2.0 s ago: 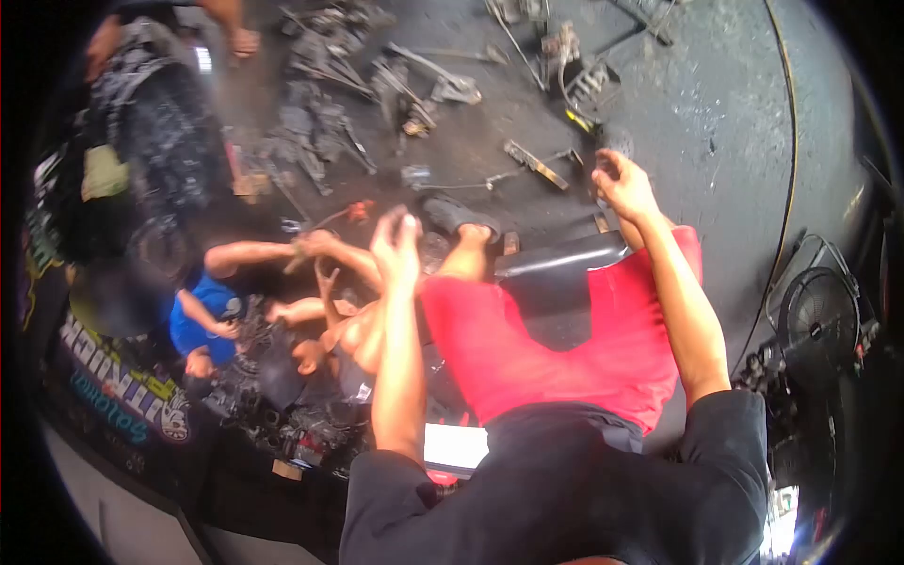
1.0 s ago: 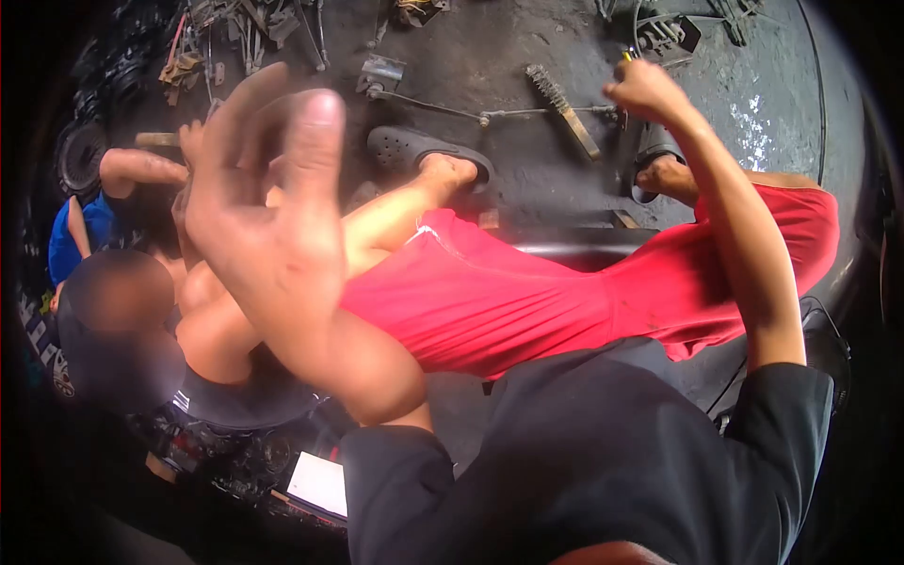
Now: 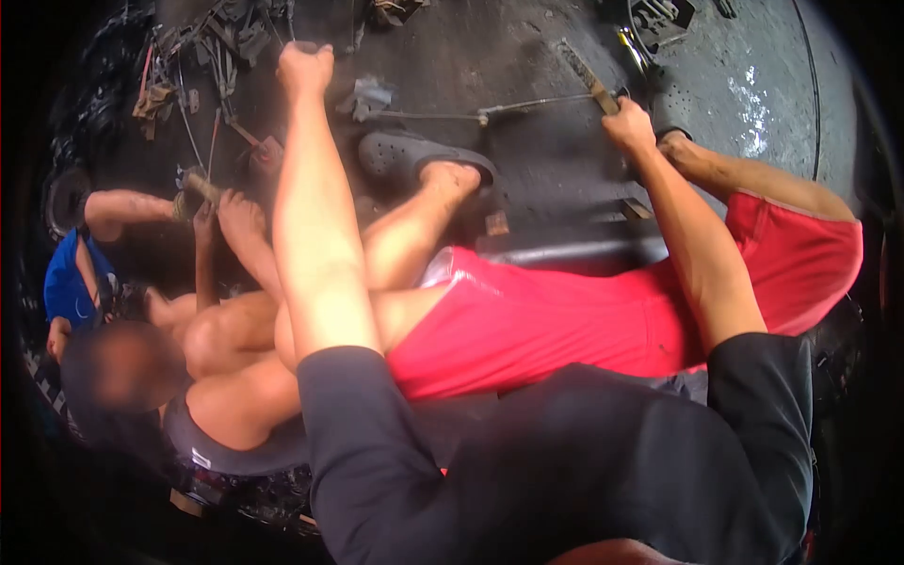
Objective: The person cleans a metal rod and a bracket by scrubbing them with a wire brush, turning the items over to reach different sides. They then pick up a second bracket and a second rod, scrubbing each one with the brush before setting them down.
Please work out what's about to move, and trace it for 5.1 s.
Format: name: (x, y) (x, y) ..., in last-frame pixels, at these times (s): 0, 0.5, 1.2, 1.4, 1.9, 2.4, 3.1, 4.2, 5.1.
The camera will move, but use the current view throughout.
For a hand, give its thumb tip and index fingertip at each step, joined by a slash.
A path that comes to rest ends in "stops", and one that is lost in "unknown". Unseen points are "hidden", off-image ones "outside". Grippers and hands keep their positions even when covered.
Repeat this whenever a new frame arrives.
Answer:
wooden-handled wire brush: (592, 82) (548, 127) (513, 119) (503, 97) (503, 113) (515, 90) (587, 116) (602, 100) (571, 77)
jointed metal linkage rod with end brackets: (484, 113) (489, 109) (465, 107) (480, 105) (472, 104) (485, 103) (442, 105) (430, 117) (419, 141)
left hand: (329, 43)/(311, 47) (494, 129)/(469, 109) (465, 113)/(457, 97) (481, 117)/(473, 103) (479, 111)/(470, 101) (493, 110)/(467, 89) (457, 98)/(438, 94) (472, 105)/(452, 96) (507, 97)/(478, 107)
right hand: (610, 116)/(614, 106) (580, 167)/(584, 154) (533, 163)/(545, 148) (521, 151)/(531, 141) (519, 156)/(530, 146) (539, 140)/(551, 129) (595, 160)/(611, 143) (603, 140)/(619, 128) (591, 116)/(603, 107)

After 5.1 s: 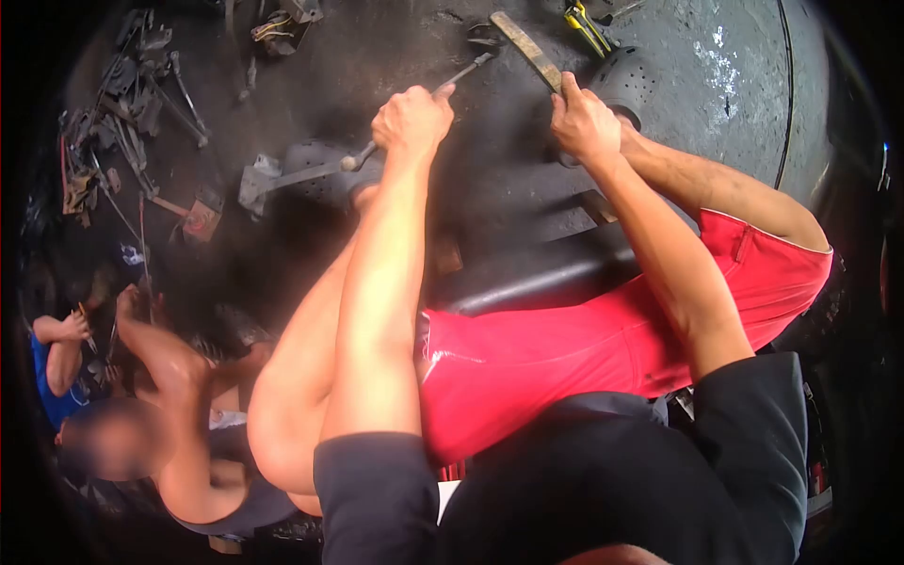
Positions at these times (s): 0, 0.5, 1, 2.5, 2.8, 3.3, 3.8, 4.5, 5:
wooden-handled wire brush: (530, 51) (545, 96) (506, 92) (466, 43) (459, 37) (514, 31) (497, 30) (564, 45) (531, 28)
jointed metal linkage rod with end brackets: (364, 154) (342, 136) (334, 133) (306, 99) (321, 105) (324, 100) (308, 94) (332, 115) (343, 126)
left hand: (455, 87)/(424, 102) (447, 91)/(425, 102) (441, 82)/(414, 94) (422, 59)/(402, 69) (431, 57)/(408, 71) (431, 54)/(406, 71) (423, 58)/(399, 72) (468, 54)/(450, 63) (475, 54)/(454, 71)
right hand: (558, 95)/(571, 82) (572, 137)/(583, 116) (537, 139)/(545, 114) (529, 52)/(516, 30) (524, 41)/(511, 22) (561, 39)/(546, 16) (546, 36)/(531, 16) (608, 65)/(606, 47) (568, 25)/(559, 15)

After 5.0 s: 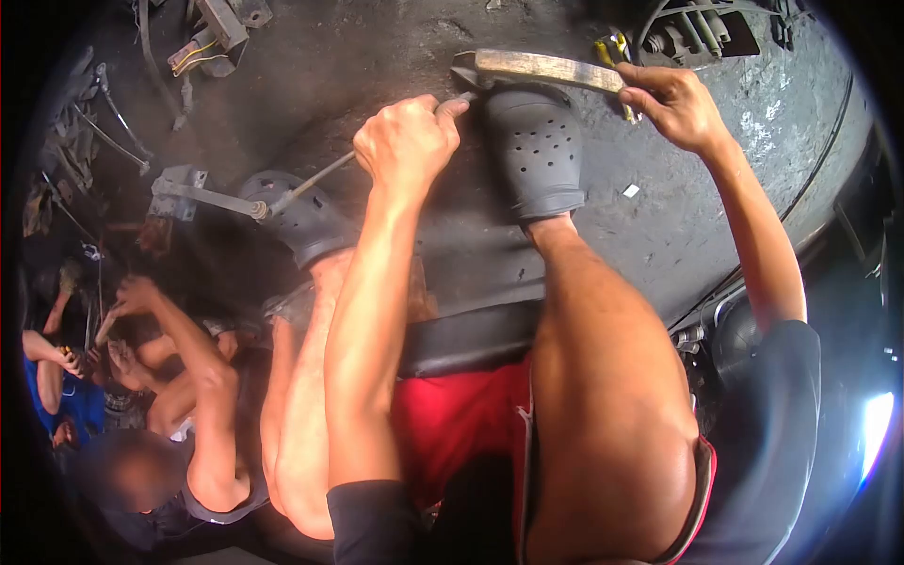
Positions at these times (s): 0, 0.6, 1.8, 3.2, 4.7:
wooden-handled wire brush: (551, 69) (510, 87) (563, 21) (562, 19) (550, 32)
jointed metal linkage rod with end brackets: (282, 203) (273, 207) (287, 202) (284, 198) (280, 104)
left hand: (461, 97)/(429, 113) (461, 101)/(438, 101) (462, 102)/(439, 95) (489, 99)/(436, 102) (480, 74)/(457, 72)
right hand: (605, 85)/(596, 59) (588, 129)/(589, 99) (548, 40)/(555, 17) (539, 46)/(530, 24) (583, 79)/(586, 63)

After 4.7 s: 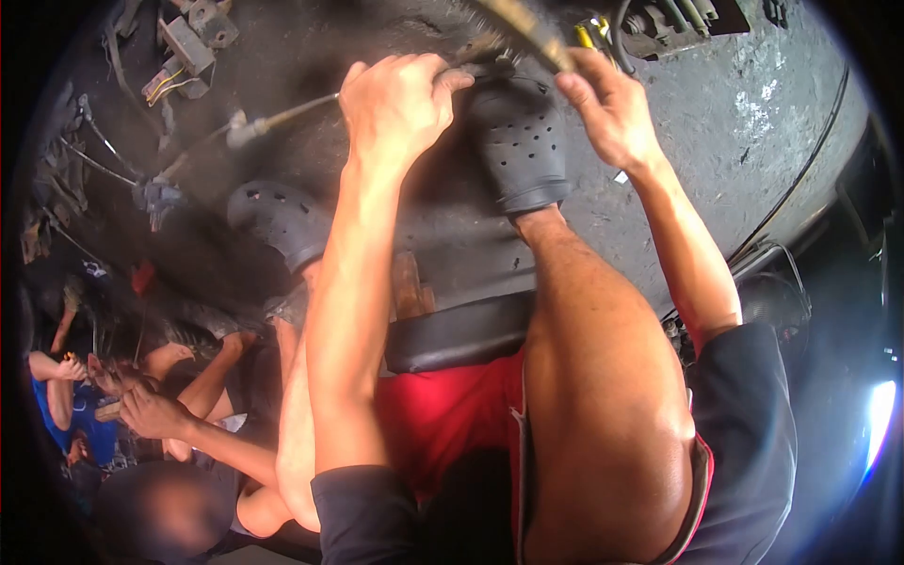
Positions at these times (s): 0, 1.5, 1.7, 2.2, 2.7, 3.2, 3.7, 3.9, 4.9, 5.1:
wooden-handled wire brush: (525, 27) (589, 91) (505, 43) (604, 94) (603, 118) (639, 110) (657, 105) (618, 89) (407, 76) (462, 8)
jointed metal linkage rod with end brackets: (260, 127) (312, 155) (318, 163) (317, 163) outside outside (427, 111) (396, 133) (304, 83) (322, 91)
left hand: (457, 77)/(433, 76) (488, 92)/(467, 91) (487, 92)/(467, 94) (486, 90)/(463, 90) (794, 32)/(632, 19) unknown
right hand: (562, 75)/(567, 56) (620, 131)/(623, 103) (578, 89)/(581, 69) (636, 138)/(640, 115) (628, 177)/(638, 153) (654, 195)/(665, 162) (666, 230)/(687, 168) (657, 239)/(680, 166) (512, 158)/(515, 88) (525, 106)/(535, 49)

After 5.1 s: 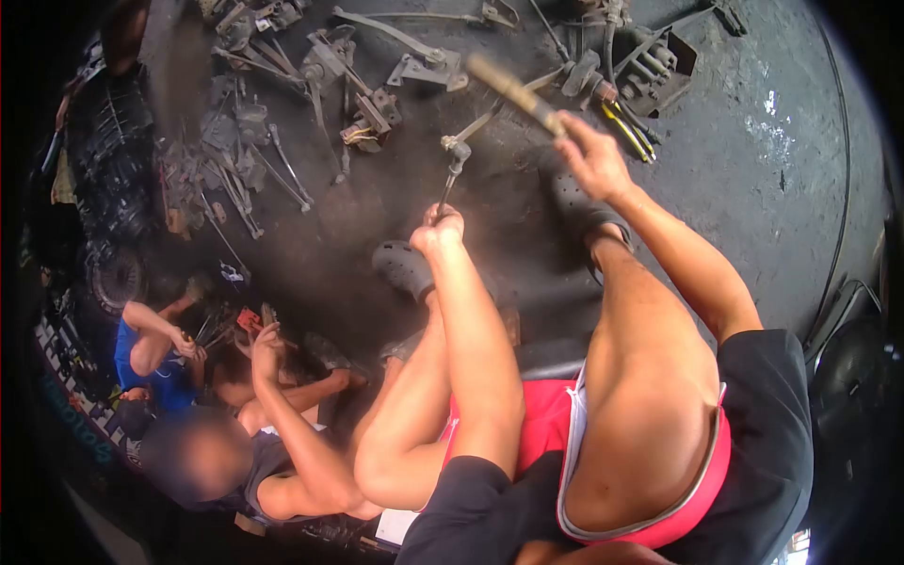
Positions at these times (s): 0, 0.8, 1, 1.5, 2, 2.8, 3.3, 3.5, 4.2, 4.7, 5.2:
wooden-handled wire brush: (518, 96) (541, 99) (477, 135) (464, 144) (459, 146) (455, 109) (453, 166) (432, 135) (470, 102) (464, 126) (475, 127)
jointed metal linkage rod with end brackets: (458, 158) (425, 127) (440, 154) (449, 163) (453, 168) (450, 163) (441, 141) (449, 160) (444, 150) (450, 152) (442, 136)
left hand: (416, 223)/(420, 211) (441, 157)/(458, 171) (457, 178)/(481, 194) (462, 181)/(482, 195) (467, 182)/(490, 195) (465, 188)/(488, 207) (461, 180)/(474, 190) (455, 177)/(477, 189) (460, 184)/(481, 208) (469, 179)/(490, 201) (464, 164)/(489, 181)
right hand: (558, 141)/(559, 112) (570, 144)/(576, 120) (523, 167)/(518, 137) (502, 171)/(502, 156) (504, 173)/(504, 153) (497, 146)/(500, 127) (507, 192)/(497, 159) (486, 169)/(484, 137) (493, 122)/(502, 111) (506, 157)/(504, 134) (500, 157)/(500, 129)

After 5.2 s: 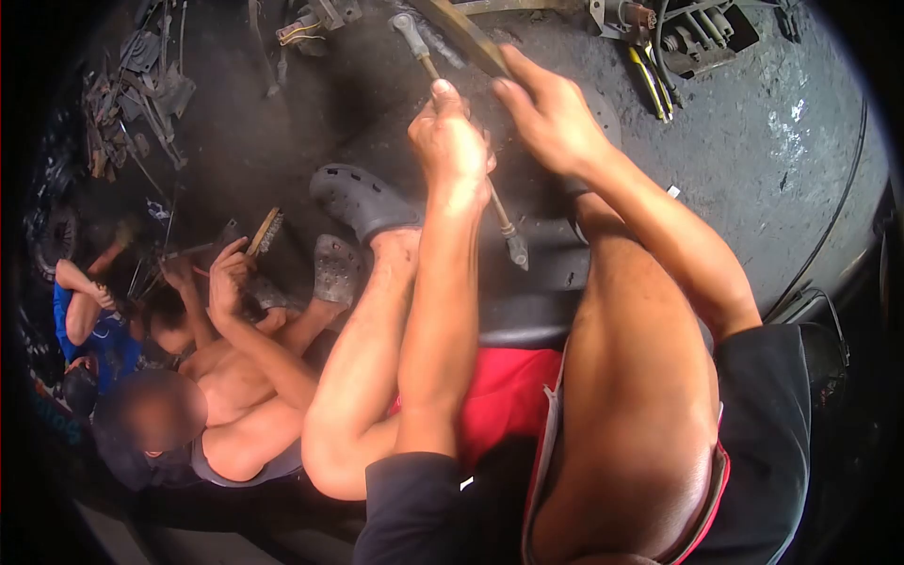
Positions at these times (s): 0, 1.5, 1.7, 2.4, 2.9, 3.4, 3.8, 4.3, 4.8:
wooden-handled wire brush: (463, 31) outside (452, 1) outside (640, 4) outside outside outside outside
jointed metal linkage rod with end brackets: (412, 37) (416, 11) (402, 5) outside outside outside outside (509, 54) outside
left hand: (438, 78)/(473, 107) (439, 45)/(483, 67) (425, 47)/(462, 77) (430, 24)/(465, 60) (427, 8)/(452, 47) (431, 20)/(466, 43) (448, 34)/(477, 61) (521, 66)/(473, 85) outside
right hand: (494, 77)/(497, 39) (492, 43)/(496, 16) (500, 55)/(500, 24) (532, 66)/(535, 29) (660, 84)/(675, 62) outside (628, 16)/outside outside (505, 38)/(497, 2)

